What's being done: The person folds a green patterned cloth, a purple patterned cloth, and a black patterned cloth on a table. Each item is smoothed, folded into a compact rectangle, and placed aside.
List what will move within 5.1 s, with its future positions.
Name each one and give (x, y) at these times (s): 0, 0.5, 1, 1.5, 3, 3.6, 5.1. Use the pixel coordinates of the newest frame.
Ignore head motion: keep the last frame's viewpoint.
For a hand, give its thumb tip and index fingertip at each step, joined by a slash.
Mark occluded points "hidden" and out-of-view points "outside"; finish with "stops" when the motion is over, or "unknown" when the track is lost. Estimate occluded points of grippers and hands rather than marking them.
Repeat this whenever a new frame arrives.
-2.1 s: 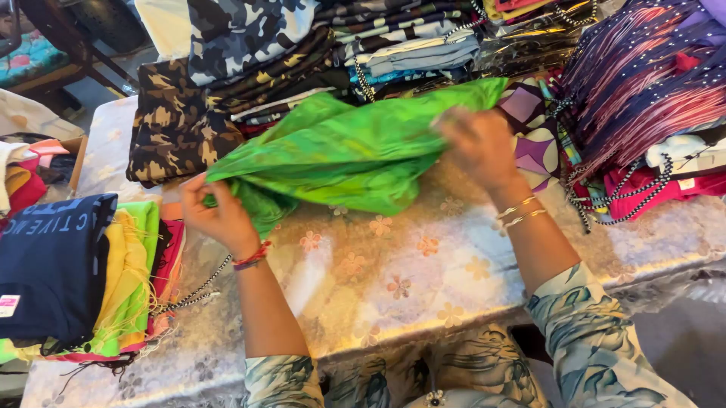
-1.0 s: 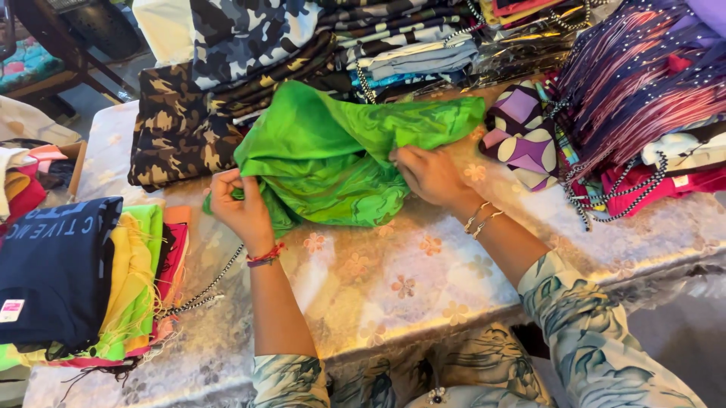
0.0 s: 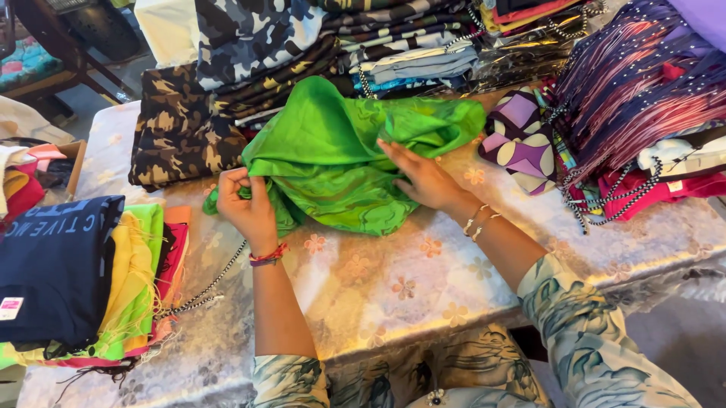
green patterned cloth: (338, 159) (368, 134) (353, 156) (350, 156) (338, 172) (351, 167) (330, 168)
left hand: (256, 170)/(252, 174) (229, 175)/(225, 178) (210, 185)/(208, 188) (194, 189)/(194, 196) stops
right hand: (396, 186)/(381, 140) (480, 134)/(476, 79) (460, 151)/(458, 130) (463, 159)/(454, 146) (425, 157)/(422, 115) (454, 142)/(450, 113) (407, 171)/(398, 149)

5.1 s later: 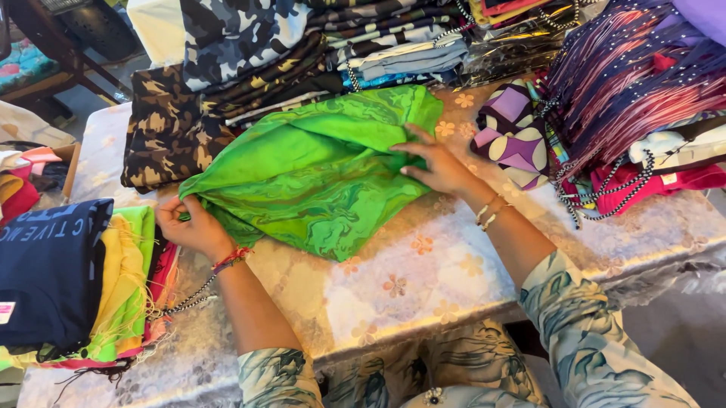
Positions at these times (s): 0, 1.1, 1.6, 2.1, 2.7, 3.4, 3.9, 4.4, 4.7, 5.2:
green patterned cloth: (323, 170) (333, 176) (339, 168) (342, 170) (357, 168) (392, 143) (401, 151) (391, 174) (385, 173) (362, 174)
left hand: (184, 190)/(185, 200) (193, 190)/(190, 197) (200, 191)/(196, 193) (200, 193)/(197, 195) (245, 179)/(240, 176) (248, 164)/(238, 165) (366, 243)/(363, 238) (433, 283)/(428, 274) (422, 262)/(433, 244) (378, 196)/(387, 184)
right hand: (401, 171)/(391, 149) (416, 165)/(411, 157) (441, 143)/(449, 135) (458, 140)/(463, 127) (487, 122)/(480, 112) (564, 75)/(579, 71) (583, 83)/(583, 80) (528, 100)/(526, 89) (517, 109)/(511, 94) (426, 185)/(416, 183)

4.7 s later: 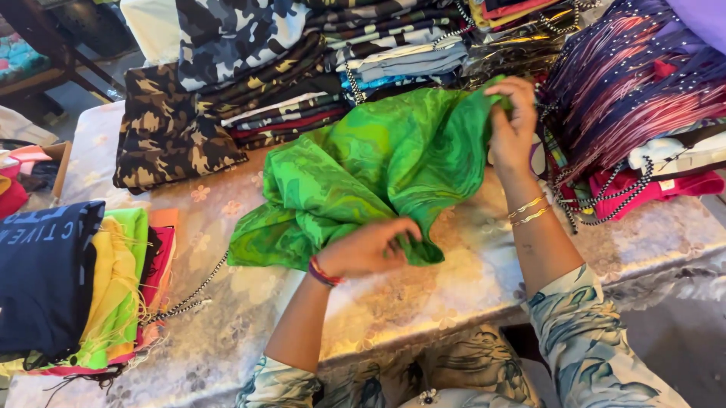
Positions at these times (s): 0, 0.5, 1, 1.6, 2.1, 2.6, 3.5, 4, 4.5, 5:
green patterned cloth: (369, 172) (345, 173) stops
left hand: (405, 260)/(416, 242) (361, 195)/(370, 182) (371, 201)/(378, 190) (373, 204)/(378, 196) (372, 202)/(379, 194) (373, 203)/(379, 192) (380, 210)/(388, 202) (369, 205)/(379, 195) (368, 202)/(377, 191) (365, 202)/(369, 196)
right hand: (499, 108)/(493, 93) (409, 183)/(400, 181) (389, 190)/(385, 166) (400, 192)/(380, 169) (393, 193)/(379, 162) (396, 188)/(379, 155) (391, 200)/(370, 168) (396, 187)/(377, 162) (386, 183)/(390, 143) (383, 197)/(376, 167)

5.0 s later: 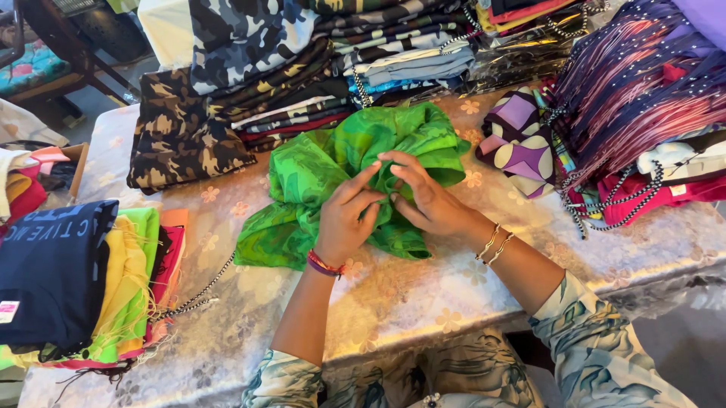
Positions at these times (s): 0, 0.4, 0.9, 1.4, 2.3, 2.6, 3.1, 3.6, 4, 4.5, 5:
green patterned cloth: (354, 173) (354, 174) (354, 174) (355, 175) (315, 162) (307, 167) (384, 152) (369, 130) (394, 155) (397, 143) (384, 135)
left hand: (376, 203)/(380, 196) (375, 202)/(384, 185) (377, 209)/(393, 185) (379, 214)/(386, 204) (230, 182)/(219, 190) (182, 189)/(175, 200) (242, 190)/(235, 188) (203, 199)/(196, 194) (335, 238)/(326, 202) (267, 189)/(255, 155) (270, 187)/(265, 170)
right hand: (394, 199)/(389, 168) (389, 208)/(384, 170) (392, 213)/(384, 169) (391, 221)/(377, 173) (403, 177)/(409, 162) (436, 167)/(427, 153) (523, 98)/(510, 78) (494, 120)/(525, 64) (507, 120)/(499, 105) (523, 107)/(518, 77) (510, 122)/(501, 94)

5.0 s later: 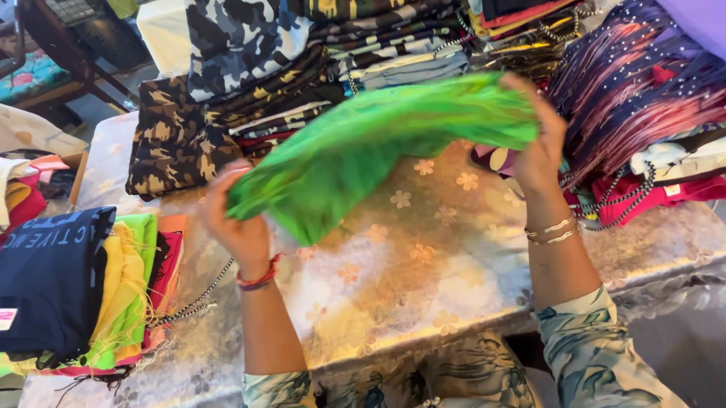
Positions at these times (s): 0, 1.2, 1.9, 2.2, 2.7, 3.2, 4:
green patterned cloth: (374, 136) (388, 176) (385, 192) (400, 168) (398, 175) (379, 150) (346, 171)
left hand: (262, 189)/(257, 172) (275, 183)/(284, 174) (298, 204)/(271, 173) (310, 207)/(287, 168) (301, 189)/(274, 151) (283, 192)/(270, 164) (201, 185)/(195, 184)
right hand: (500, 121)/(490, 94) (492, 115)/(476, 111) (466, 152)/(462, 118) (501, 107)/(494, 100) (484, 131)/(483, 100) (480, 138)/(477, 104) (481, 139)/(480, 91)

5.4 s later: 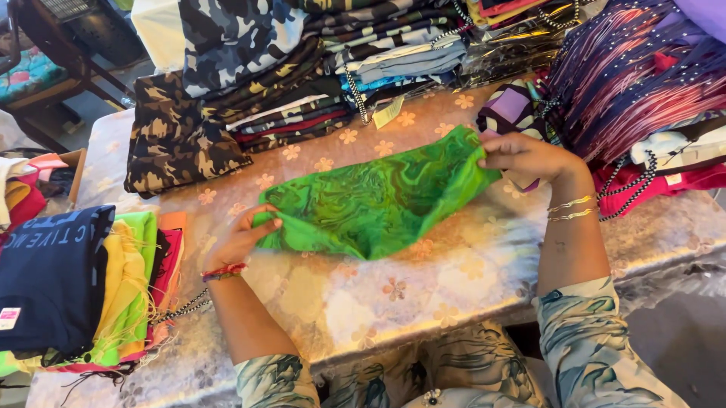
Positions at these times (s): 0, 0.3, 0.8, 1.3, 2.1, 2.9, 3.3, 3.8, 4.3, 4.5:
green patterned cloth: (374, 202) (365, 180) (360, 183) (360, 183) (374, 165) (357, 195) (358, 192) (358, 192) (323, 201) (321, 200)
left hand: (280, 223)/(282, 216) (264, 195)/(254, 183) (312, 181)/(290, 154) (329, 205)/(309, 176) (263, 193)/(261, 187) (262, 209)/(230, 181) (320, 187)/(290, 159) (363, 194)/(357, 168) (335, 186)/(339, 189) (340, 189)/(337, 195)
right hand: (482, 162)/(472, 164) (455, 143)/(460, 114) (434, 152)/(436, 125) (422, 197)/(423, 150) (484, 113)/(499, 84) (459, 176)/(443, 140) (453, 169)/(438, 156) (438, 155)/(429, 133) (384, 208)/(372, 167) (377, 232)/(359, 196)

